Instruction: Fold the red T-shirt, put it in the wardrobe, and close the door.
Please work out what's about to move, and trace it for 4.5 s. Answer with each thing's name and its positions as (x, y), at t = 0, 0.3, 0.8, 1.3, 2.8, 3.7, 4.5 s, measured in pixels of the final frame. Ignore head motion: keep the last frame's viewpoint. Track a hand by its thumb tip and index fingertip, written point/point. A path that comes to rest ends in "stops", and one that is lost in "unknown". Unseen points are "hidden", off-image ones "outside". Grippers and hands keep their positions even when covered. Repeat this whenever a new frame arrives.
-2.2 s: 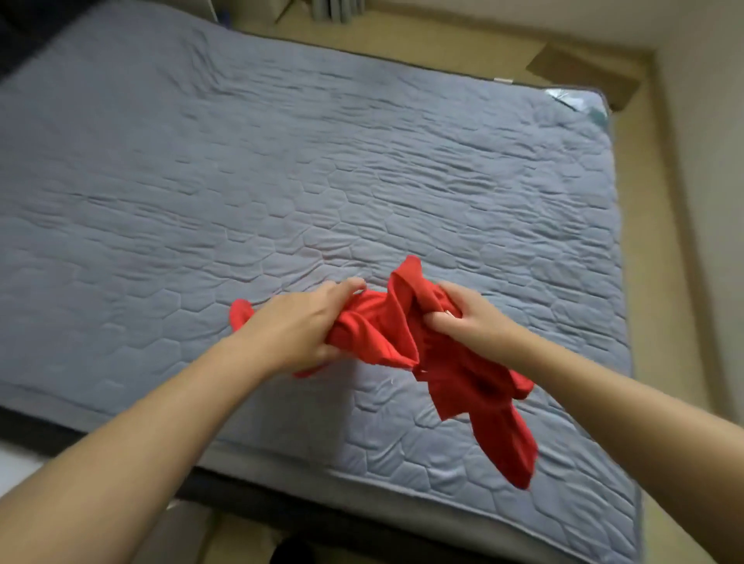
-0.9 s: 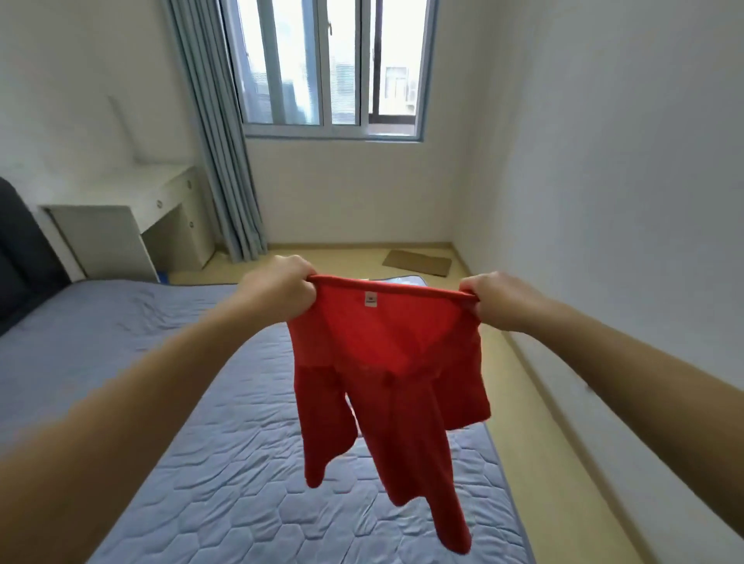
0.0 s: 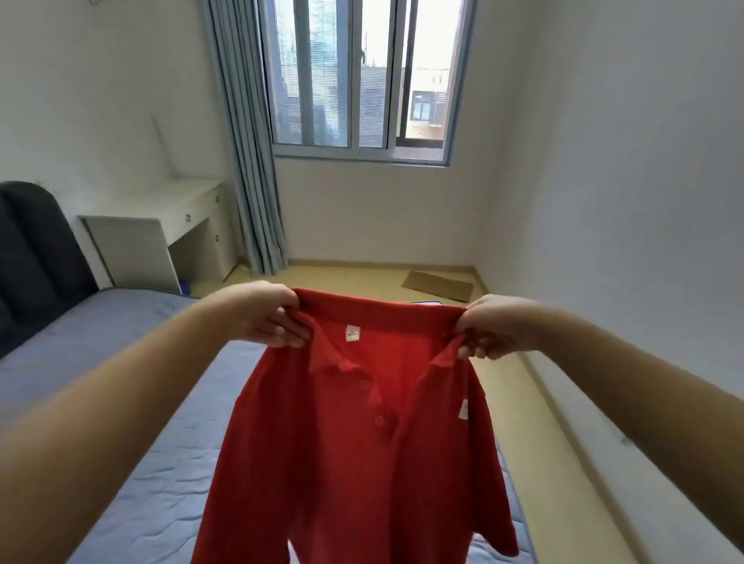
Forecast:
red polo T-shirt: (366, 477) (362, 450) (348, 488) (348, 494) (343, 547) (332, 520) (342, 514)
left hand: (291, 307)/(302, 327) (324, 353)/(307, 336) outside outside (234, 508)/(239, 513) (277, 477)/(276, 478) (251, 481)/(244, 486)
right hand: (464, 334)/(456, 345) (394, 358)/(407, 333) outside/(399, 560) (419, 555)/(415, 550) (324, 501)/(326, 473) (308, 512)/(324, 474) (302, 440)/(304, 438)

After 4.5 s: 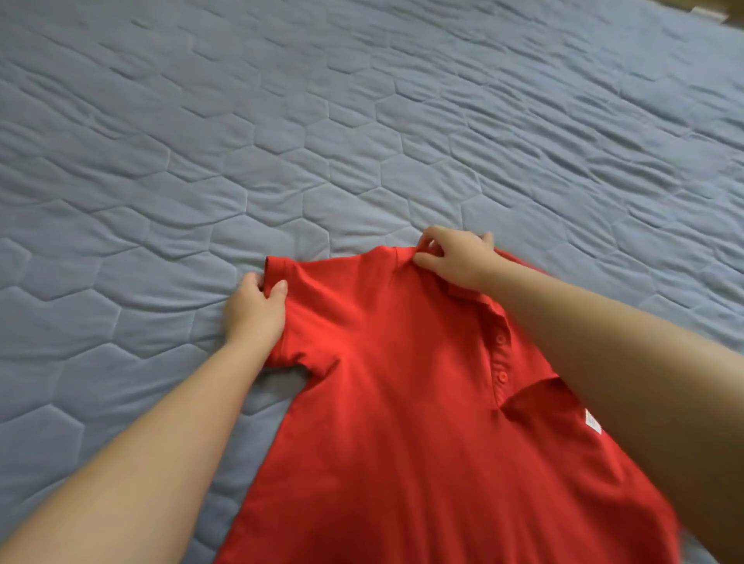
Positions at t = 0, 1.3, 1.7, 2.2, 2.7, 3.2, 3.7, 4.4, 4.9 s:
red polo T-shirt: (448, 448) (509, 478) (529, 474) (525, 467) (546, 481) (532, 482) (492, 443) (470, 504) (431, 477)
left hand: (278, 281)/(264, 284) (651, 357)/(637, 315) (603, 305)/(614, 302) (631, 343)/(632, 327) (654, 363)/(642, 355) (668, 363)/(652, 356) (672, 465)/(682, 420) (345, 421)/(353, 405) (525, 456)/(508, 456)
right hand: (415, 250)/(419, 245) (699, 451)/(680, 432) outside outside outside outside (743, 495)/(717, 498) (550, 452)/(546, 405) (630, 393)/(623, 381)

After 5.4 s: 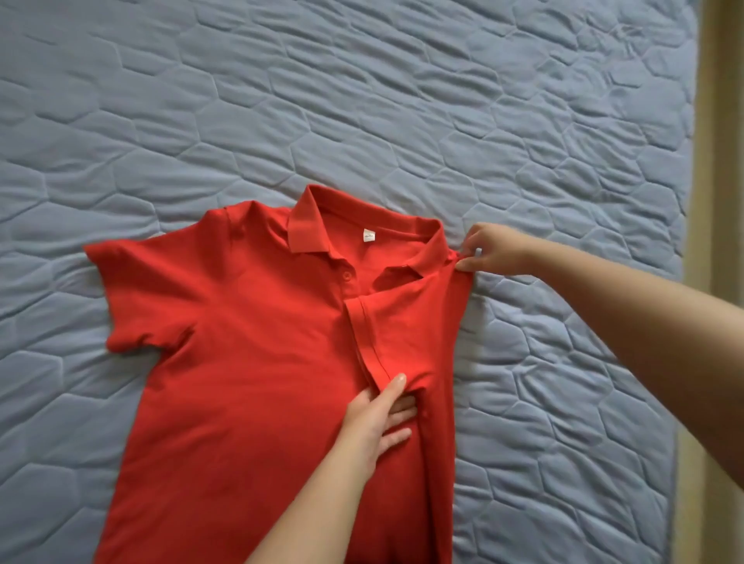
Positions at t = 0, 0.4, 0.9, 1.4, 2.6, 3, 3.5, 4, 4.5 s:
red polo T-shirt: (296, 413) (308, 412) (330, 418) (313, 407) (332, 414) (320, 433) (320, 433) (311, 451) (298, 523)
left hand: (406, 378)/(407, 384) (464, 388)/(471, 395) (275, 375)/(284, 380) (151, 317)/(146, 318) (196, 343)/(209, 354) (196, 489)/(196, 425) outside/(122, 537) outside outside
right hand: (456, 267)/(465, 263) (461, 265)/(464, 265) (390, 299)/(379, 278) (236, 233)/(215, 199) (250, 236)/(250, 220) (322, 395)/(324, 344) outside/(434, 523) outside outside

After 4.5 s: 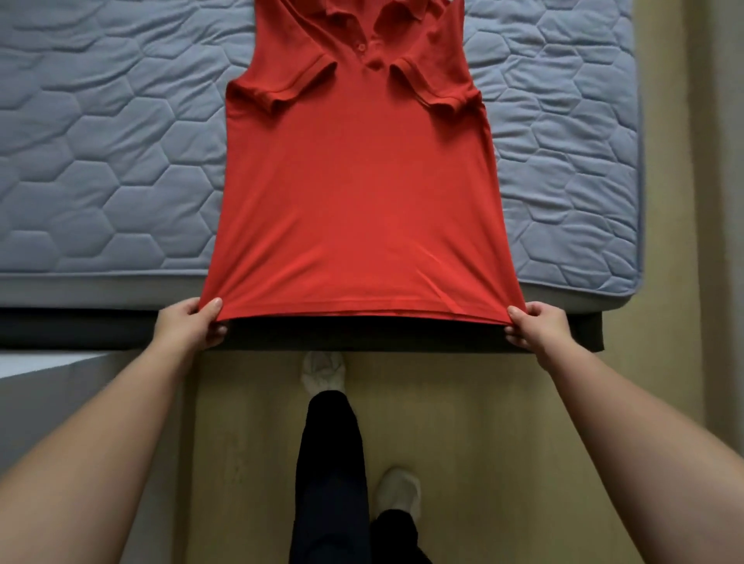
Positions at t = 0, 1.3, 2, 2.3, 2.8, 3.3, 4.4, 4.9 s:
red polo T-shirt: (360, 163) (355, 112) (366, 133) (374, 194) (374, 198) (376, 197) (376, 182) (376, 182)
left hand: (220, 300)/(220, 300) (256, 140)/(234, 147) (246, 190)/(240, 197) (253, 234)/(242, 241) (264, 107)/(251, 105) (349, 108)/(334, 99) (378, 133)/(374, 99) (316, 123)/(298, 92)
right hand: (508, 308)/(512, 313) (436, 160)/(485, 151) (487, 199)/(494, 202) (493, 267)/(499, 266) (499, 146)/(505, 150) (423, 129)/(432, 119) (400, 143)/(410, 112) (478, 128)/(500, 101)

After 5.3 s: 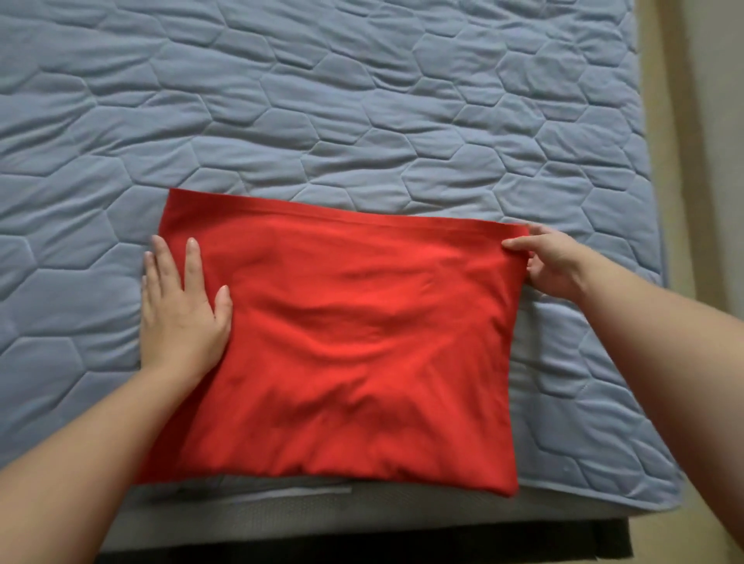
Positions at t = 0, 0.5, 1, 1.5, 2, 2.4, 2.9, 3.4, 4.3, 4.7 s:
red polo T-shirt: (337, 343) (336, 340) (332, 342) (332, 342) (314, 337) (307, 338) outside (276, 361) (274, 350) (272, 347)
left hand: (221, 290)/(184, 240) (231, 296)/(202, 244) (299, 350)/(272, 297) (299, 445)/(299, 417) (325, 430)/(324, 444) (303, 470)/(297, 444) outside (140, 468)/(148, 459) (143, 293)/(146, 286) (112, 289)/(119, 287)
right hand: (498, 249)/(498, 222) (497, 262)/(493, 244) (346, 288)/(341, 241) (336, 300)/(324, 257) (329, 249)/(348, 225) (317, 226)/(322, 201) outside (406, 461)/(414, 396) (378, 288)/(377, 278) (383, 266)/(376, 264)

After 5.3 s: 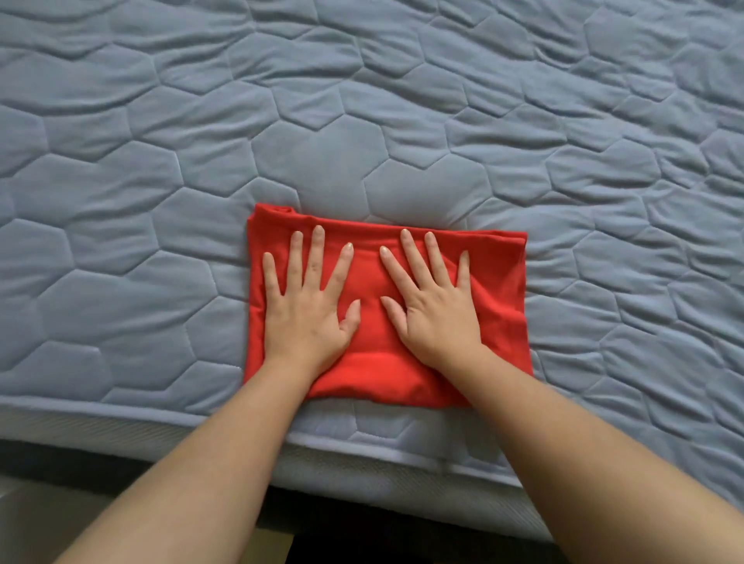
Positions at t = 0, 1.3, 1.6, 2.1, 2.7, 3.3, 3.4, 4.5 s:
red polo T-shirt: (386, 312) outside (372, 323) (367, 299) (360, 303) (357, 306) (361, 305) hidden
left hand: (351, 304)/(343, 247) outside/(177, 58) (294, 374)/(295, 369) (282, 307)/(273, 296) (338, 314)/(332, 260) (284, 309)/(244, 283) (296, 321)/(285, 318) unknown
right hand: (384, 298)/(386, 250) (490, 27)/outside (474, 363)/(467, 359) (443, 267)/(439, 250) (368, 294)/(357, 245) (424, 283)/(453, 246) (427, 289)/(441, 284) unknown

